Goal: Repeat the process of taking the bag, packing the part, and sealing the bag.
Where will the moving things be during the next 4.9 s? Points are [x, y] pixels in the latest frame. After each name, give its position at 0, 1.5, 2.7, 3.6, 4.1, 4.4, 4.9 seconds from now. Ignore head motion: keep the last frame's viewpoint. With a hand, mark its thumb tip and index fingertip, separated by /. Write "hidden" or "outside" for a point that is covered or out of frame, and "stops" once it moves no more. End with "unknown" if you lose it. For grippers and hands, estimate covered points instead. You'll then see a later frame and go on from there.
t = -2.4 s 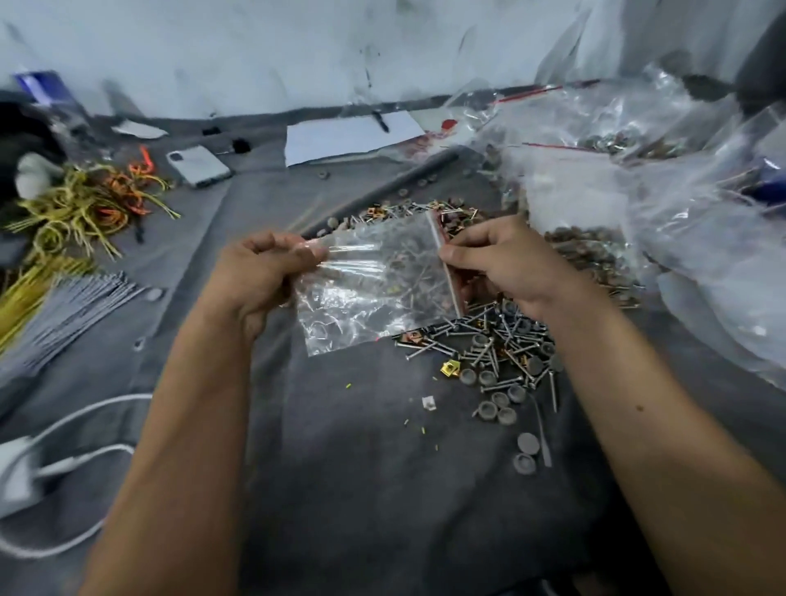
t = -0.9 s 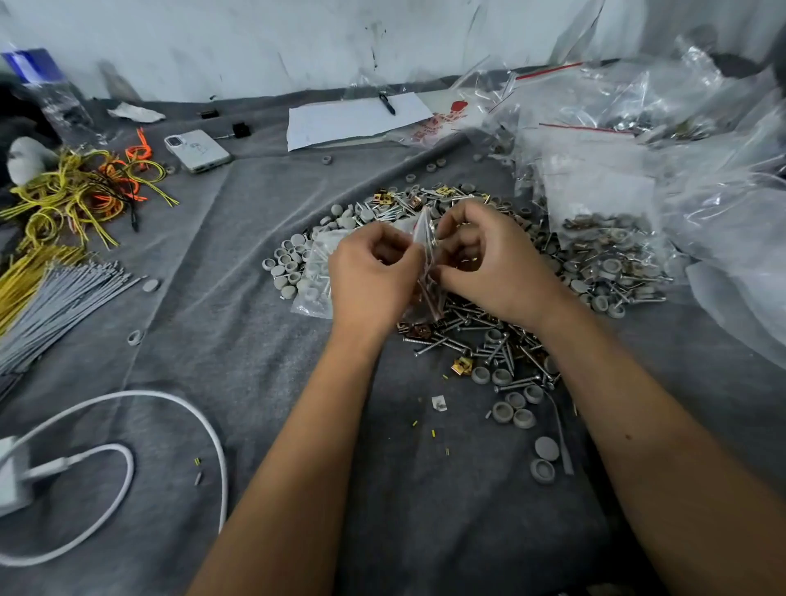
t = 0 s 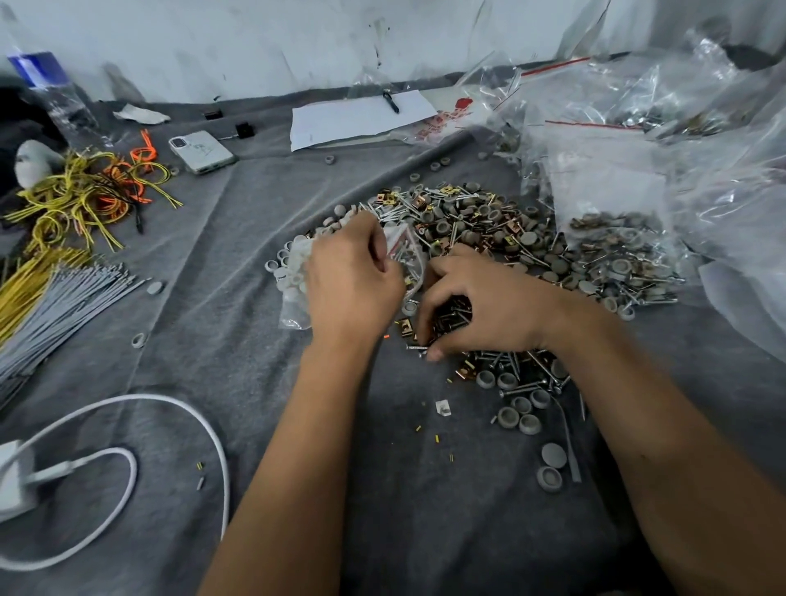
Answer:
small clear zip bag with red strip: [391, 265] [404, 265] [418, 271] [425, 282] [427, 285] [425, 271] [416, 271]
left hand: [372, 260]/[377, 257] [389, 247]/[377, 272] [404, 245]/[386, 275] [412, 250]/[394, 279] [419, 246]/[398, 274] [410, 243]/[391, 275] [398, 245]/[383, 275]
right hand: [420, 360]/[416, 339] [415, 352]/[422, 342] [443, 253]/[448, 242] [436, 259]/[438, 256] [440, 273]/[433, 252] [448, 248]/[459, 243] [446, 311]/[453, 305]

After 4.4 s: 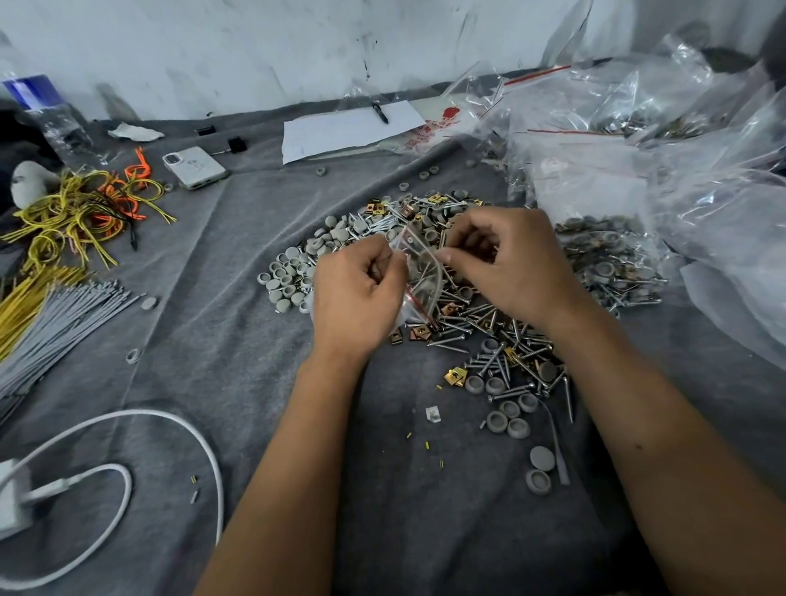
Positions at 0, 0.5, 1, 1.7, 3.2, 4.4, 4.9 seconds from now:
left hand: [397, 253]/[379, 285] [386, 254]/[371, 284] [399, 256]/[391, 282] [384, 255]/[372, 280] [405, 261]/[396, 282] [404, 263]/[395, 281] [382, 253]/[369, 275]
right hand: [434, 256]/[445, 251] [435, 317]/[441, 312] [435, 275]/[431, 261] [437, 260]/[436, 245] [426, 271]/[434, 249] [431, 266]/[427, 251] [468, 279]/[472, 269]

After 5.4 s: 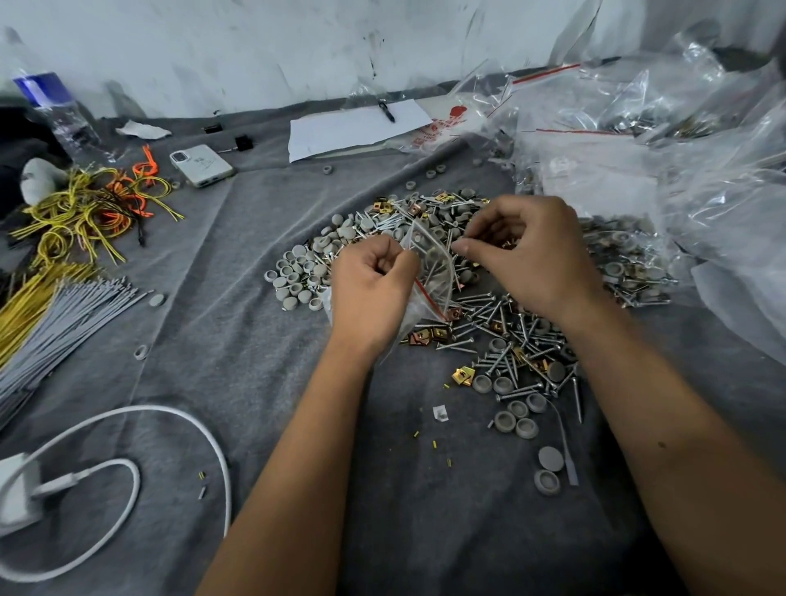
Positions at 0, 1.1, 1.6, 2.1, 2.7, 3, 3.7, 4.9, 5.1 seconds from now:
left hand: [409, 260]/[399, 284] [395, 251]/[382, 275] [394, 250]/[384, 274] [405, 258]/[396, 278] [398, 255]/[390, 278] stops
right hand: [455, 246]/[468, 237] [462, 282]/[463, 268] [481, 271]/[479, 265] [437, 260]/[440, 238] [475, 265]/[481, 259] [476, 271]/[482, 262] [465, 232]/[461, 221] [470, 232]/[467, 216] [487, 257]/[480, 245]

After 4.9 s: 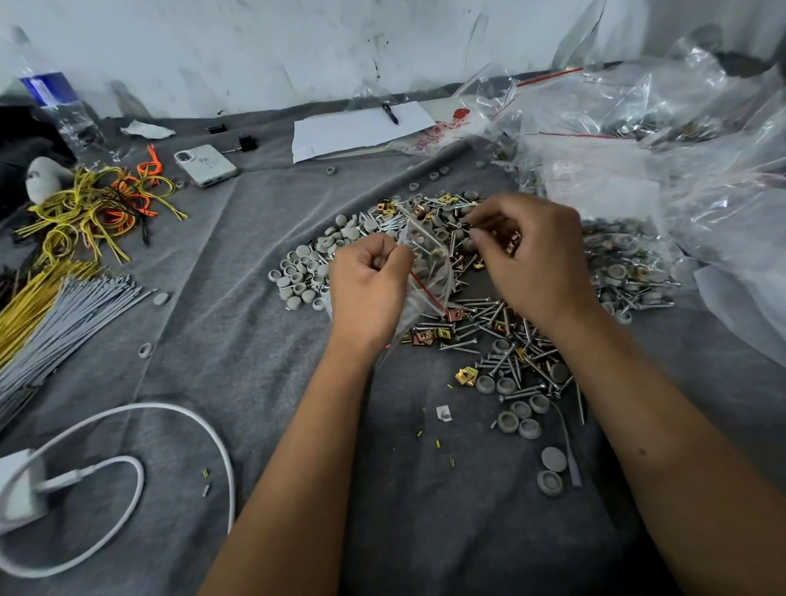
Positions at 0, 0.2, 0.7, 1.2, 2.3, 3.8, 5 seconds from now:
right hand: [474, 233]/[471, 217] [490, 259]/[483, 247] [472, 265]/[487, 258] [453, 234]/[453, 221] [464, 263]/[458, 244] [436, 262]/[435, 246] [463, 295]/[488, 295]

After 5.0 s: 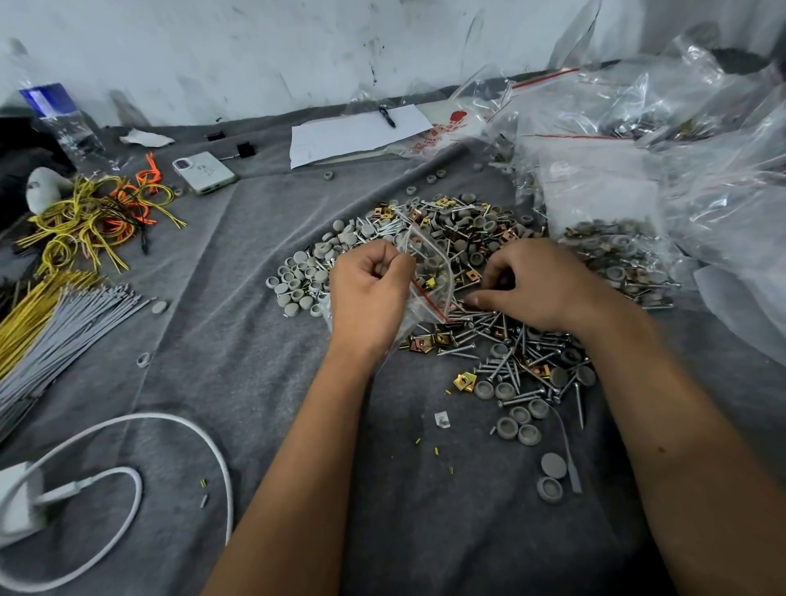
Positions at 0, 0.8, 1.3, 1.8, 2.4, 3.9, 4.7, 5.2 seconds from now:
right hand: [461, 299]/[486, 298] [443, 269]/[448, 253] [464, 242]/[468, 238] [465, 301]/[479, 299] [447, 269]/[439, 251] [466, 284]/[470, 267] [436, 274]/[445, 264] [420, 265]/[430, 264]

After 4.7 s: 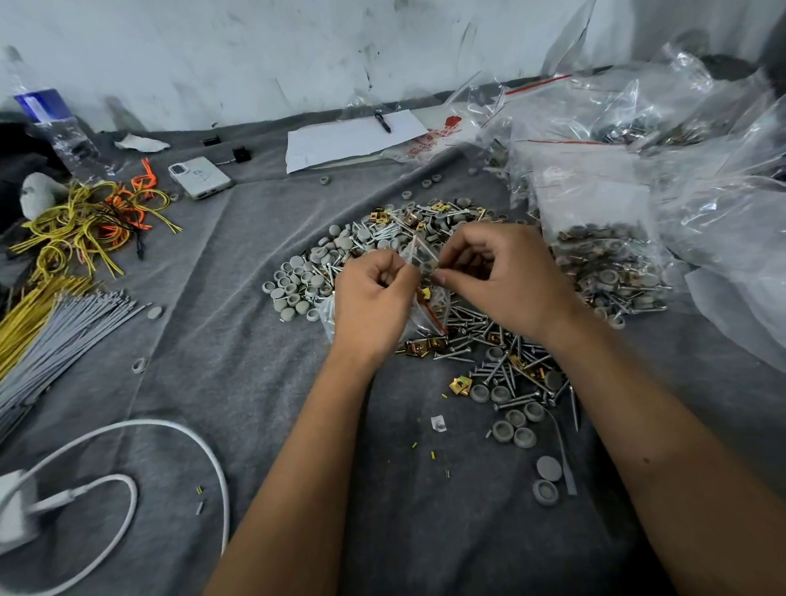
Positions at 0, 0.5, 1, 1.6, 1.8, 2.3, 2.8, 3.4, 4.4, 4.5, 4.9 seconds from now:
small clear zip bag with red strip: [418, 296] [413, 288] [389, 272] [453, 209] [458, 265] [450, 278] [444, 303] [444, 306] [449, 304] [448, 302] [449, 298]
left hand: [413, 270]/[401, 291] [398, 264]/[400, 286] [324, 249]/[331, 267] [426, 264]/[429, 261] [423, 281]/[421, 288] [400, 249]/[392, 250] [435, 246]/[430, 247] [435, 248]/[427, 258] [428, 255]/[423, 257] [419, 253]/[414, 255] [420, 249]/[412, 251]
right hand: [432, 278]/[440, 268] [416, 270]/[426, 268] [406, 205]/[406, 205] [471, 108]/[460, 105] [482, 182]/[484, 168] [481, 201]/[479, 204] [450, 243]/[450, 242] [441, 245]/[440, 238] [450, 241]/[448, 236] [453, 237]/[451, 232] [457, 231]/[457, 225]

